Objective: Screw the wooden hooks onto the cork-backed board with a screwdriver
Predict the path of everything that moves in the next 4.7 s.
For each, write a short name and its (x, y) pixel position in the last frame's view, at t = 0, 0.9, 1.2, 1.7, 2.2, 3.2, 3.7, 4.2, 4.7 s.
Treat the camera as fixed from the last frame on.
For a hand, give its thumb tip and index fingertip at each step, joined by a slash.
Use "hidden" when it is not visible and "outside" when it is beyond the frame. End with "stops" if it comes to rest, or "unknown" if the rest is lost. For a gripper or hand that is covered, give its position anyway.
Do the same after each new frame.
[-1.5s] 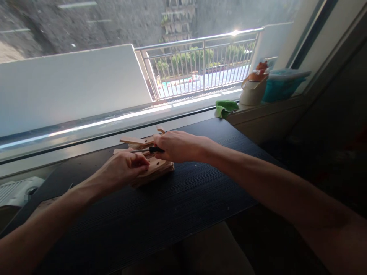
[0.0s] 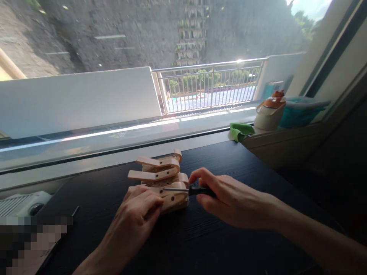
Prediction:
black-handled screwdriver: (191, 191) (166, 192) (165, 192) hidden hidden (155, 187) (152, 190) (150, 193) (152, 187)
left hand: (160, 204)/(163, 207) (154, 201)/(163, 190) (154, 200)/(163, 188) (155, 201)/(163, 195) (154, 205)/(160, 200) stops
right hand: (198, 197)/(188, 183) (173, 192)/(171, 198) (173, 191)/(167, 199) unknown

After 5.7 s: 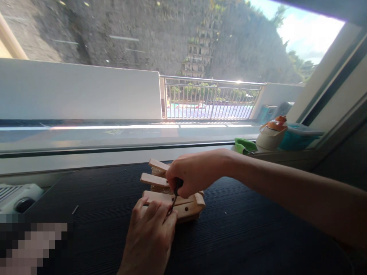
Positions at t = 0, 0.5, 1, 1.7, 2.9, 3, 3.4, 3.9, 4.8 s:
right hand: (183, 193)/(177, 196) (175, 192)/(173, 195) (185, 194)/(178, 199) (182, 197)/(186, 203) (174, 193)/(173, 196) (172, 193)/(175, 199) (172, 194)/(171, 192) (171, 187)/(171, 188) (176, 188)/(177, 194)

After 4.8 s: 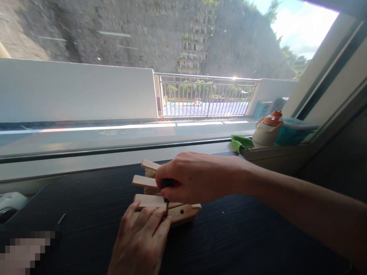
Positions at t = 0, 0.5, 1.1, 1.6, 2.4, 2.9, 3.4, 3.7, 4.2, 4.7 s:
black-handled screwdriver: (167, 190) (169, 193) (165, 193) (165, 193) (163, 195) (163, 196) (163, 194) (161, 195) (159, 199) (163, 197)
right hand: (167, 192)/(169, 198) (171, 191)/(168, 200) (154, 190)/(165, 189) (160, 193)/(165, 199) (164, 199)/(162, 200) (165, 200)/(167, 203) (161, 198)/(166, 198) (160, 195)/(162, 199) (161, 202)/(170, 207) (167, 196)/(170, 207)

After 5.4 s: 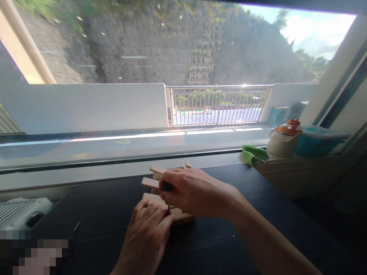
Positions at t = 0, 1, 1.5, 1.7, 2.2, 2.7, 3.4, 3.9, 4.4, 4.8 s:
left hand: (166, 218)/(176, 222) (166, 220)/(175, 213) (168, 220)/(176, 210) (169, 220)/(176, 211) (170, 220)/(177, 212) (171, 220)/(176, 211) (171, 221)/(176, 213) (170, 220)/(177, 212) (170, 219)/(177, 214) (169, 219)/(176, 216)
right hand: (164, 197)/(163, 195) (160, 185)/(161, 179) (161, 185)/(156, 177) (162, 186)/(150, 171) (162, 185)/(154, 176) (162, 184)/(158, 176) (160, 183)/(156, 174) (164, 183)/(159, 176) (164, 185)/(154, 178) (166, 188)/(150, 183)

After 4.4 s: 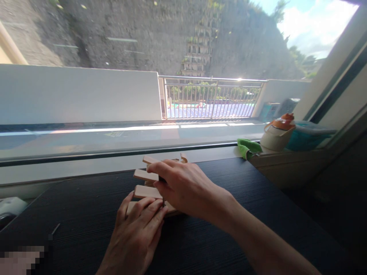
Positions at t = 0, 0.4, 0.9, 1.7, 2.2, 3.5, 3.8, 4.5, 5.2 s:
right hand: (157, 182)/(146, 174) (159, 185)/(141, 180) (156, 182)/(145, 174) (158, 184)/(144, 178) (162, 183)/(148, 173) (157, 184)/(149, 175) (158, 183)/(150, 177) (152, 182)/(146, 174) (157, 177)/(150, 171)

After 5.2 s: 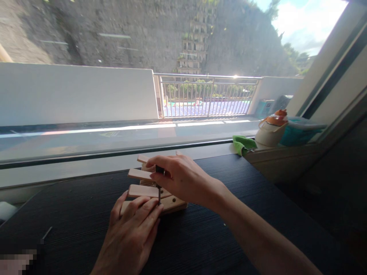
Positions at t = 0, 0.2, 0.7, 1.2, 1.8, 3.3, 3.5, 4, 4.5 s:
right hand: (151, 176)/(143, 170) (151, 180)/(137, 171) (150, 175)/(141, 169) (150, 178)/(138, 172) (150, 180)/(139, 172) (146, 180)/(151, 172) (147, 185)/(149, 180) (150, 183)/(146, 176) (151, 181)/(153, 176)

